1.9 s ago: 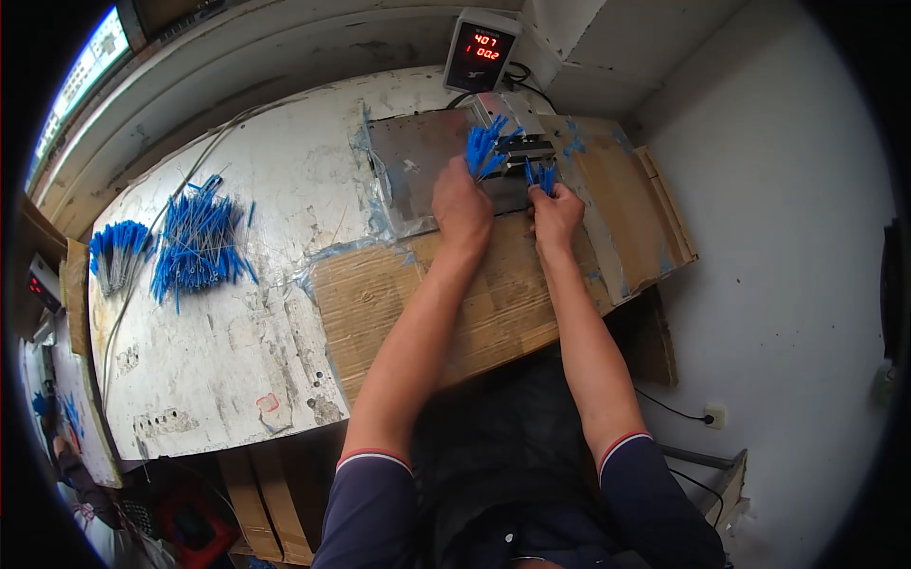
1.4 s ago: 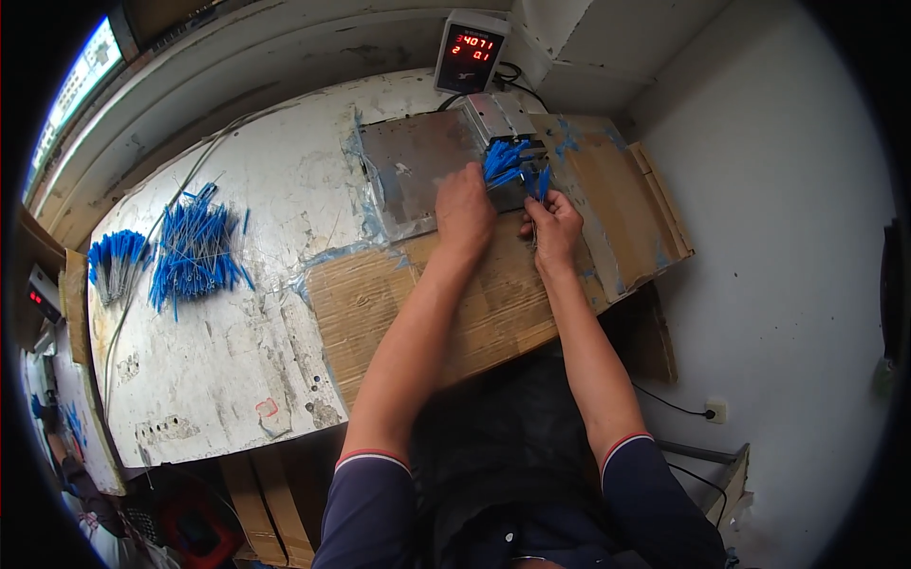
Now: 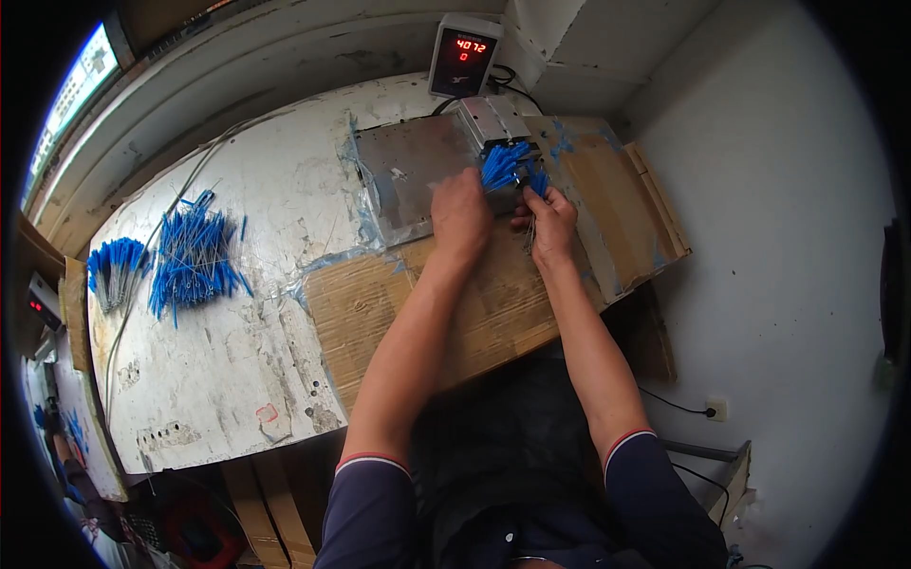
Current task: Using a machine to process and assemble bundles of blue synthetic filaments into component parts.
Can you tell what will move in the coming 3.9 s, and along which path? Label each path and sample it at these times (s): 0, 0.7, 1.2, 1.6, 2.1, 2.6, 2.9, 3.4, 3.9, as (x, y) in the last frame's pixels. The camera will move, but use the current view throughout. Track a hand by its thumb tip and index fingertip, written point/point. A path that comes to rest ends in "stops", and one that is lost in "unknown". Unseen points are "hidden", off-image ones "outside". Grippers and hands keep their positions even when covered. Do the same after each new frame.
large bundle of blue-tipped wire brushes: (495, 169) (496, 176) (478, 161) (485, 164) (492, 169) (494, 169) (503, 180) (488, 164) (481, 163)
right hand: (527, 186)/(526, 190) (526, 201)/(528, 203) (519, 189)/(520, 191) (523, 178)/(522, 185) (529, 195)/(525, 195) (525, 206)/(528, 204) (526, 205)/(534, 211) (530, 203)/(535, 202) (517, 202)/(521, 200)

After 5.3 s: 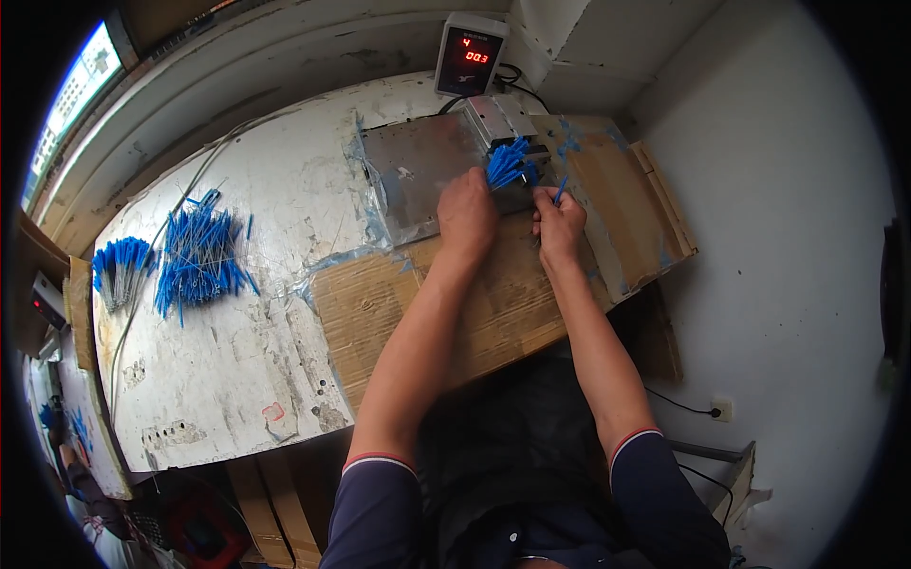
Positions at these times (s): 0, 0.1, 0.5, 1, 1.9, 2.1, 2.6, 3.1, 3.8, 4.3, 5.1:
large bundle of blue-tipped wire brushes: (500, 168) (500, 168) (496, 165) (482, 157) (501, 170) (504, 172) (482, 156) (484, 157) (485, 157) (499, 165) (490, 157)
small bunch of blue-tipped wire brushes: (557, 195) (548, 192) (547, 197) (543, 188) (541, 203) (555, 207) (544, 197) (545, 198) (543, 197) (530, 206) (529, 195)
right hand: (536, 190)/(535, 193) (533, 193)/(534, 195) (530, 196)/(535, 197) (528, 187)/(532, 190) (527, 203)/(524, 212) (537, 204)/(532, 212) (529, 196)/(523, 203) (529, 195)/(523, 205) (525, 192)/(522, 207) (525, 216)/(529, 205) (531, 204)/(536, 200)

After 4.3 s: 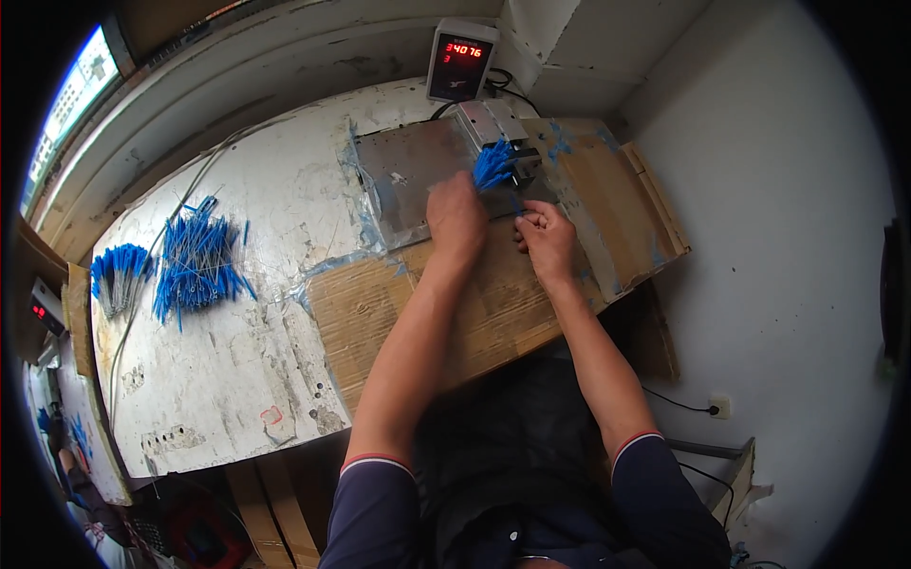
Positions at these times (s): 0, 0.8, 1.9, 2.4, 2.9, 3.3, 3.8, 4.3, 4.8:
large bundle of blue-tipped wire brushes: (490, 169) (480, 161) (491, 175) (489, 173) (476, 217) (467, 238) (437, 247) (408, 256) (386, 286)
left hand: (468, 193)/(468, 186) (462, 188)/(460, 182) (469, 197)/(470, 185) (465, 191)/(465, 186) (486, 228)/(482, 225) (477, 242)/(473, 242) (448, 241)/(447, 220) (435, 250)/(427, 243) (402, 272)/(416, 268)
right hand: (517, 219)/(521, 207) (522, 206)/(527, 203) (524, 187)/(529, 193) (544, 176)/(535, 185) (524, 173)/(502, 177) (482, 190)/(471, 156) (413, 234)/(416, 224) (465, 218)/(439, 198) (408, 326)/(389, 318)

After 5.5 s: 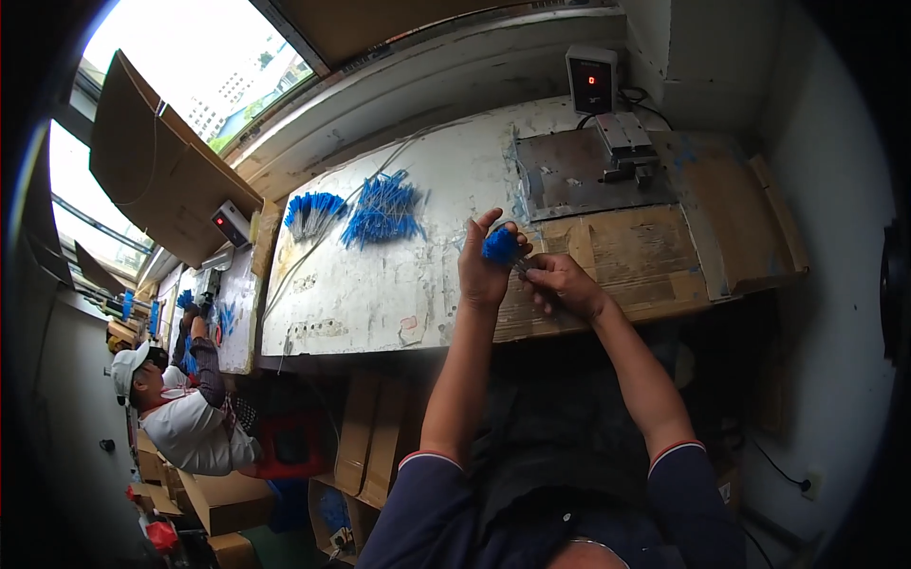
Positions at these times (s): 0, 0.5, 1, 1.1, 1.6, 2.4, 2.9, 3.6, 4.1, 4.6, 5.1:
large bundle of blue-tipped wire brushes: (505, 252) (514, 244) (522, 236) (526, 237) (535, 234) (530, 243) (534, 241) (530, 247) stops
left hand: (474, 221)/(498, 213) (493, 201)/(503, 207) (516, 227)/(525, 220) (518, 233)/(529, 230) (519, 235)/(526, 225) (527, 233)/(524, 233) (521, 231)/(529, 232) (533, 235)/(531, 230) (544, 243)/(543, 240) (537, 239)/(539, 230) (543, 240)/(544, 228)
right hand: (528, 270)/(525, 280) (518, 277)/(518, 286) (538, 258)/(532, 264) (538, 259)/(529, 266) (548, 252)/(535, 257) (547, 252)/(533, 258) (547, 253)/(535, 256) (550, 247)/(532, 257) (541, 258)/(534, 276) (552, 247)/(535, 256) (547, 251)/(535, 266)

